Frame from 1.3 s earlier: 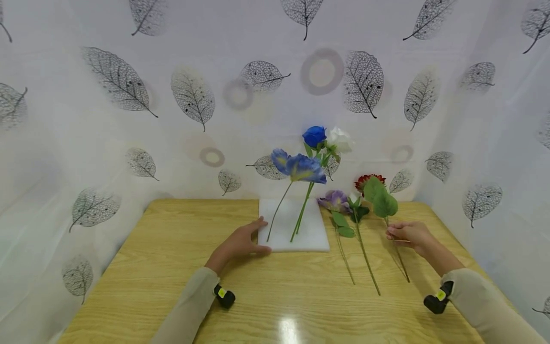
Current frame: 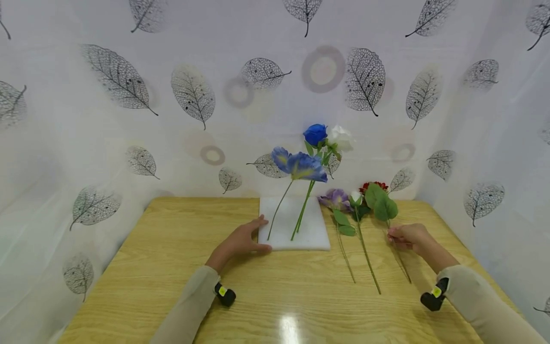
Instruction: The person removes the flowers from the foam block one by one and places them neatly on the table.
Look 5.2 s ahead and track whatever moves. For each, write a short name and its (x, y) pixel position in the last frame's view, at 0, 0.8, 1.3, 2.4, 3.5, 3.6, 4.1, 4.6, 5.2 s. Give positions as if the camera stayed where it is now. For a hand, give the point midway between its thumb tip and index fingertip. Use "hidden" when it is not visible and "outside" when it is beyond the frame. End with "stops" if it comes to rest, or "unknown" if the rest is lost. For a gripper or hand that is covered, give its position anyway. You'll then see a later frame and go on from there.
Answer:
right hand: (388, 232) (384, 238) (381, 241) (378, 242) (384, 230) (380, 225) (351, 204) (319, 202) (305, 212)

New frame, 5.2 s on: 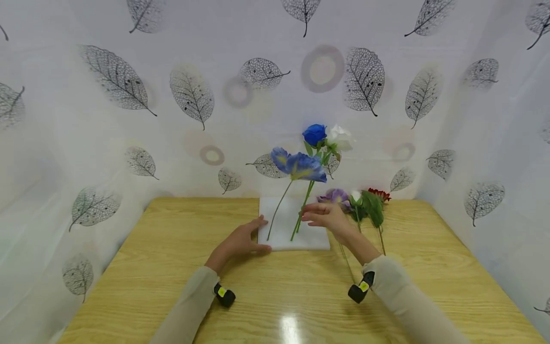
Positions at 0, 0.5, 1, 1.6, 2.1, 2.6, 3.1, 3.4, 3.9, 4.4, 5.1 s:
open white rose with long stem: (313, 182) (313, 182) (313, 182) (312, 182) (312, 183) (312, 182) (314, 181) (316, 180) (317, 182) (320, 186) (331, 178)
right hand: (304, 212) (298, 215) (297, 214) (297, 214) (297, 214) (295, 214) (299, 213) (301, 213) (304, 213) (310, 215) (320, 214)

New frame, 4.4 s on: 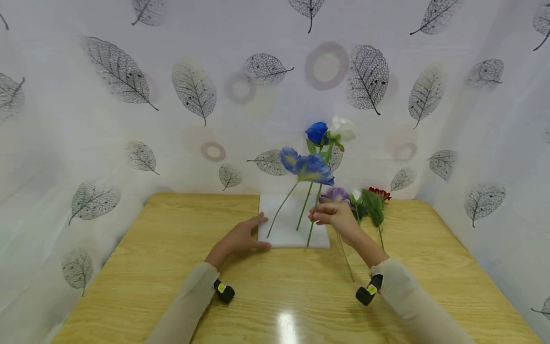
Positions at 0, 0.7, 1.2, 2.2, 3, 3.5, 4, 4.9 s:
open white rose with long stem: (321, 184) (332, 177) (341, 179) (384, 192) (406, 213) (413, 224) (411, 230) (410, 239)
right hand: (311, 213) (321, 213) (335, 216) (384, 227) (412, 241) (420, 249) unknown

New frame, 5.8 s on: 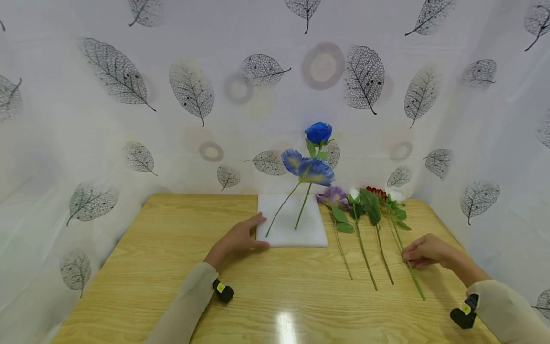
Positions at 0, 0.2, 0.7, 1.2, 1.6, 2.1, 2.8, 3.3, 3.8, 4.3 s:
right hand: (405, 257) (404, 257) (402, 256) (399, 255) (397, 254) (396, 252) (397, 243) (375, 221) (342, 207) (311, 210)

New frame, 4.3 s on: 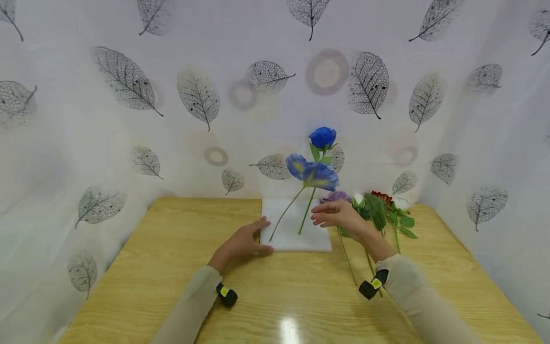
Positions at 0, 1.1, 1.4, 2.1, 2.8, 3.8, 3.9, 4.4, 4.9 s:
blue and yellow wide-petaled flower: (303, 188) (303, 188) (302, 189) (302, 188) (296, 186) (300, 180) (300, 179) (291, 179) (286, 181)
right hand: (315, 214) (278, 227) (274, 229) (273, 229) (272, 228) (273, 224) (273, 224) (275, 227) (280, 232)

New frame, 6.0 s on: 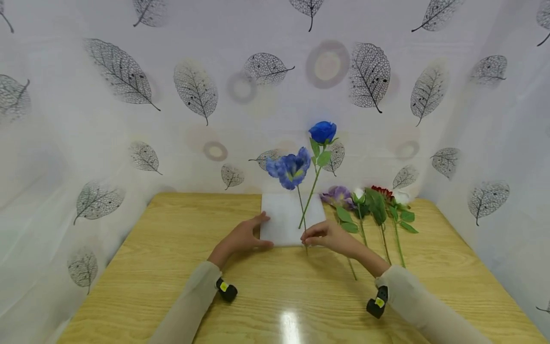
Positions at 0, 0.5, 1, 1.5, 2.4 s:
blue and yellow wide-petaled flower: (298, 189) (318, 193) (348, 185) (388, 178) (420, 183)
right hand: (303, 241) (322, 243) (348, 240) (378, 234) (415, 234)

